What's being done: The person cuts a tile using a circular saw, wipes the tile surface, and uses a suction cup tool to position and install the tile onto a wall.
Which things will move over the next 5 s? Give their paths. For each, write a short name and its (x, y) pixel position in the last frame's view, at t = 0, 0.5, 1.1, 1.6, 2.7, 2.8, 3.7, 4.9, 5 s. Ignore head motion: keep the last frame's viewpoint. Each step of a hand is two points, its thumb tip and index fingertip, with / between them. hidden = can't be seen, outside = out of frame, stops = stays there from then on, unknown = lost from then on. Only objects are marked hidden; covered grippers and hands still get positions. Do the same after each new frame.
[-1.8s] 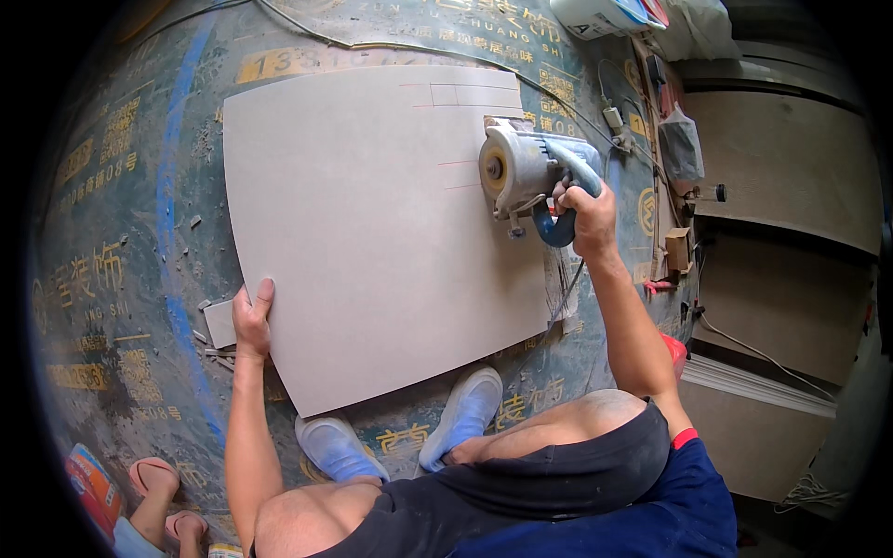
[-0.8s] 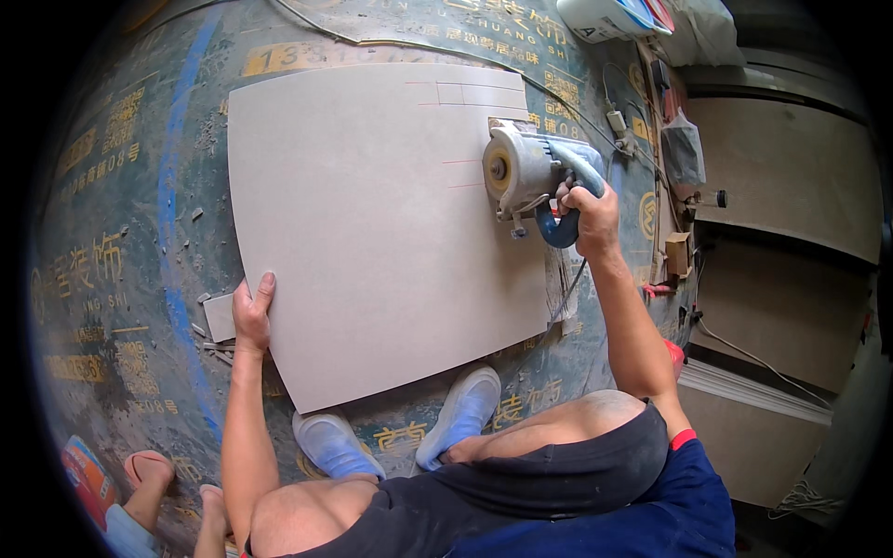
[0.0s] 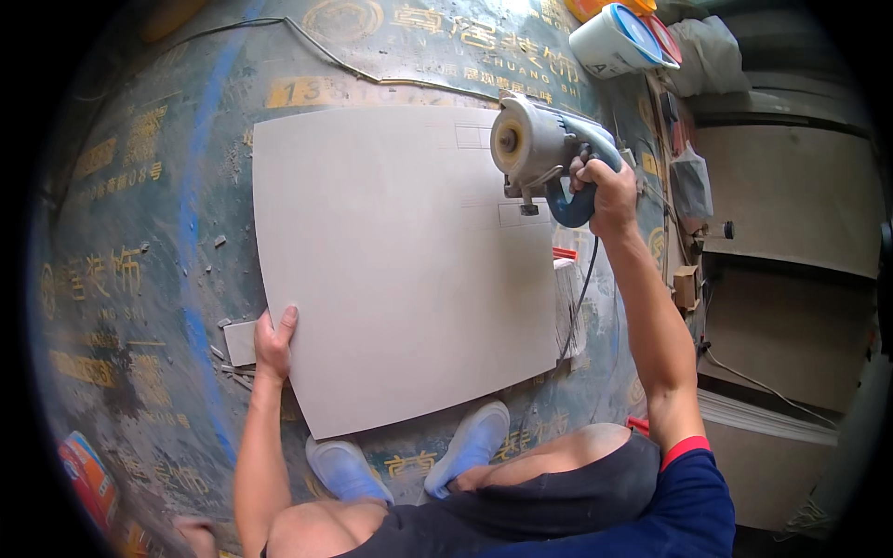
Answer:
circular saw with blue handle: (550, 151) (505, 125) (497, 124) (492, 127) (488, 130) (492, 130) (629, 291) (646, 293) (646, 293)
right hand: (586, 169)/(577, 153) (545, 143)/(538, 134) (542, 141)/(535, 136) (540, 141)/(533, 138) (539, 141)/(533, 140) (539, 142)/(533, 141) (658, 275)/(654, 282) (532, 209)/(517, 225) (534, 210)/(518, 220)

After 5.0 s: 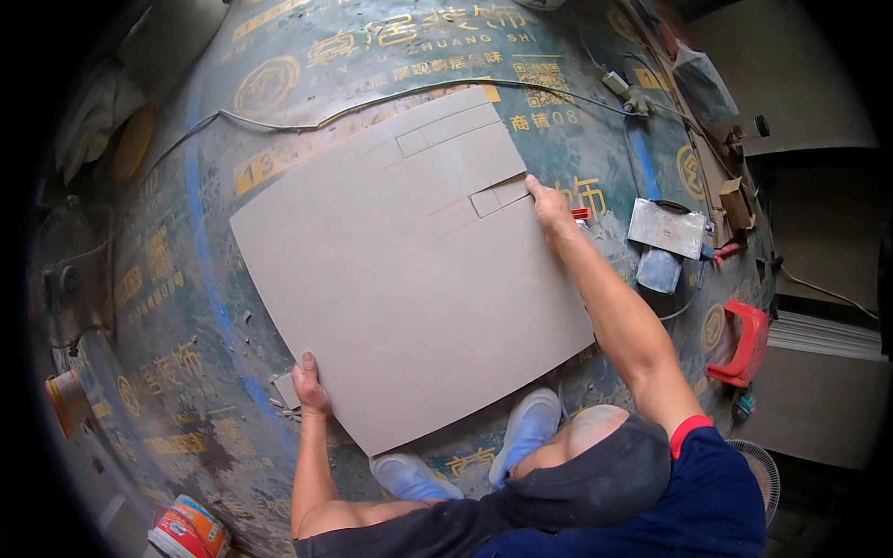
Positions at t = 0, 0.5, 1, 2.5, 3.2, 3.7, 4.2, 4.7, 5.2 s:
circular saw with blue handle: (664, 240) (664, 240) (664, 240) (664, 240) (664, 240) (668, 230) (641, 326) (552, 391) (543, 397)
short tile offcut strip: (502, 195) (539, 174) (533, 183) stops
long tile offcut strip: hidden hidden (449, 132) (585, 107) (432, 346) (469, 358) (486, 367) (493, 393) (495, 395)
left hand: (305, 352)/(325, 347) (304, 353)/(324, 347) (307, 353)/(322, 345) (305, 351)/(305, 352) (459, 367)/(441, 360) (456, 389)/(443, 360) (467, 395)/(456, 372) (476, 414)/(461, 400) (481, 415)/(466, 401)
right hand: (530, 177)/(522, 191) (565, 169)/(560, 173) (490, 109)/(493, 128) (607, 135)/(601, 137) (650, 280)/(644, 276) (717, 231)/(706, 230) (727, 342)/(694, 313) (607, 420)/(601, 381) (596, 423)/(587, 379)

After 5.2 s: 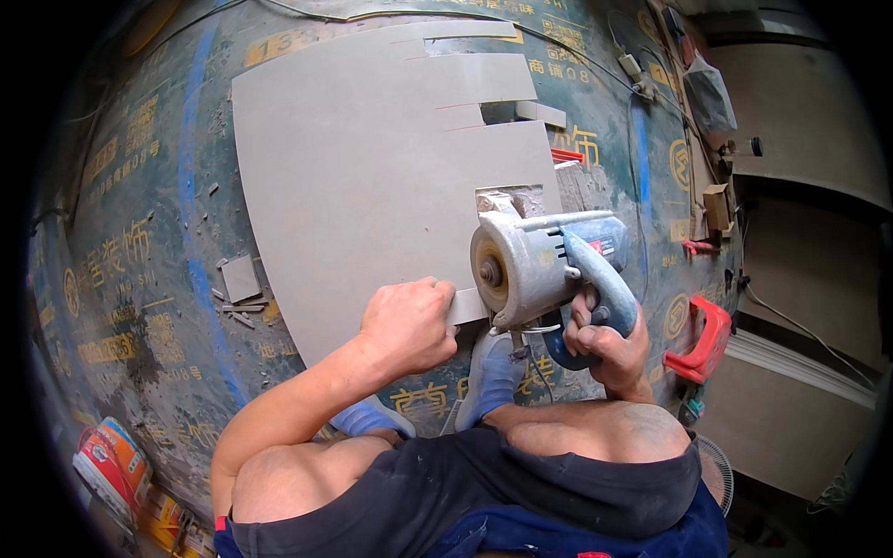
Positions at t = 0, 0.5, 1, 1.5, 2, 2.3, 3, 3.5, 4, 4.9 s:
circular saw with blue handle: (546, 273) (545, 275) (541, 281) (540, 282) (542, 287) (543, 290) (540, 296) (539, 301) (632, 247) (652, 257)
long tile offcut strip: (467, 306) (468, 309) (468, 312) (466, 311) (466, 311) (466, 309) (464, 311) (460, 307) (362, 242) hidden
small square tile piece: hidden hidden hidden hidden hidden hidden hidden hidden (458, 304) (394, 292)
right hand: (589, 332)/(579, 288) (585, 333)/(577, 294) (581, 335)/(575, 302) (582, 340)/(576, 310) (586, 339)/(566, 293) (588, 342)/(567, 291) (585, 343)/(580, 316) (584, 345)/(574, 321) (681, 266)/(675, 261) (681, 245)/(689, 247)

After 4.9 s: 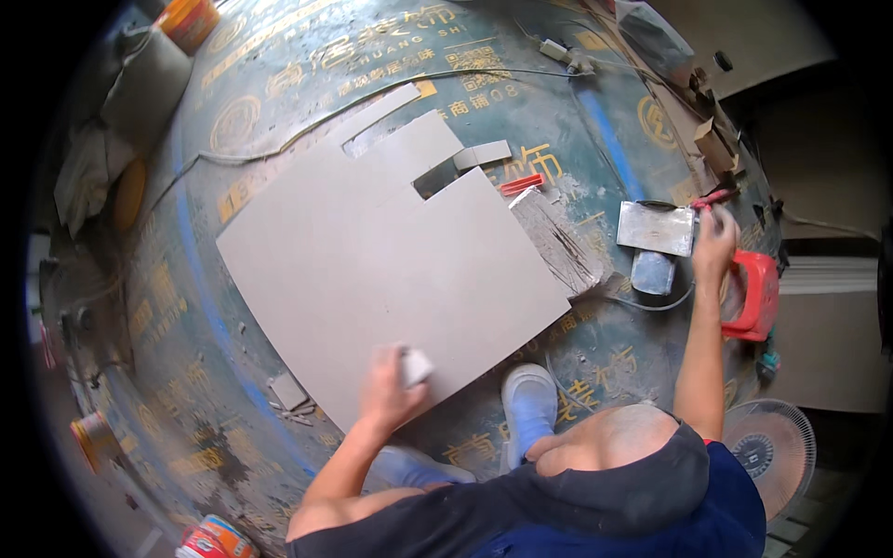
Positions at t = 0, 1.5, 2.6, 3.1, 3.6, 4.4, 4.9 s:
circular saw with blue handle: (656, 240) (656, 240) (656, 240) (691, 255) (646, 269) (635, 270) (632, 274)
short tile offcut strip: (483, 153) (430, 335) (522, 257) (560, 277) (568, 281) (571, 291) (574, 293)
small square tile piece: (416, 367) (284, 410) stops
left hand: (416, 379)/(397, 351) (429, 358)/(432, 350) (525, 282)/(506, 270) (556, 296)/(545, 267) (563, 301)/(552, 279) (568, 310)/(562, 283) (565, 313)/(561, 290)
right hand: (697, 212)/(708, 209) (446, 388)/(445, 365) (707, 226)/(705, 235) (732, 272)/(725, 264) (682, 305)/(679, 291) (672, 304)/(668, 295) (666, 308)/(663, 294)

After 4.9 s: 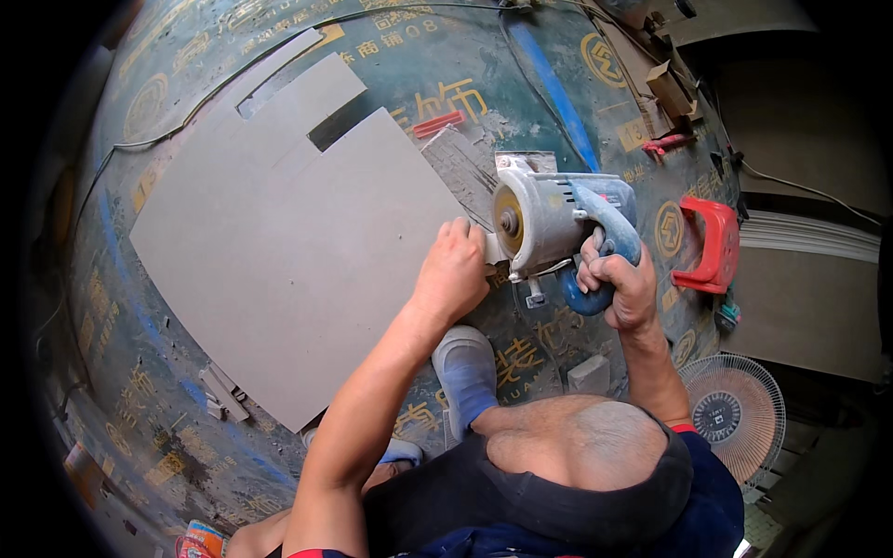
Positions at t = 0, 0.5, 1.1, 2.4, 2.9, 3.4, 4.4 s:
circular saw with blue handle: (557, 223) (555, 225) (554, 228) (622, 213) (626, 220) stops
short tile offcut strip: (493, 247) (490, 247) (488, 247) (425, 233) (415, 231) (299, 232) (228, 379)
small square tile piece: hidden hidden hidden (497, 240) (497, 240) (525, 203) hidden
left hand: (484, 270)/(477, 245) (481, 267)/(475, 242) (476, 263)/(472, 246) (443, 238)/(427, 240) (407, 201)/(417, 236) (319, 224)/(300, 244) (241, 378)/(229, 385)
right hand: (601, 263)/(596, 245) (599, 266)/(593, 255) (598, 266)/(594, 249) (676, 202)/(668, 205) (538, 241)/(540, 208) (529, 215)/(530, 183) (371, 126)/(381, 100)

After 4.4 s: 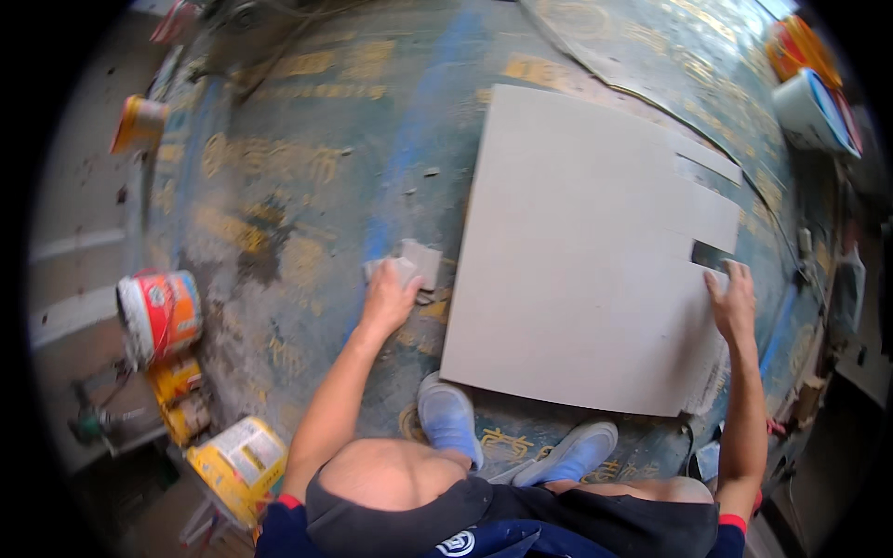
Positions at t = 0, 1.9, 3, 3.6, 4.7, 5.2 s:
short tile offcut strip: (395, 269) (403, 286) (370, 258) (341, 285) (415, 285) (435, 348)
long tile offcut strip: hidden (427, 314) (417, 298) (371, 310) (419, 290) (429, 352)
left hand: (409, 283)/(387, 272) (419, 285)/(416, 290) (381, 252)/(386, 262) (352, 278)/(360, 286) (431, 292)/(430, 295) (451, 351)/(442, 356)
right hand: (705, 273)/(719, 262) (728, 220)/(760, 213) (455, 408)/(444, 370) (668, 298)/(709, 288) (693, 227)/(702, 220) (583, 130)/(617, 133)

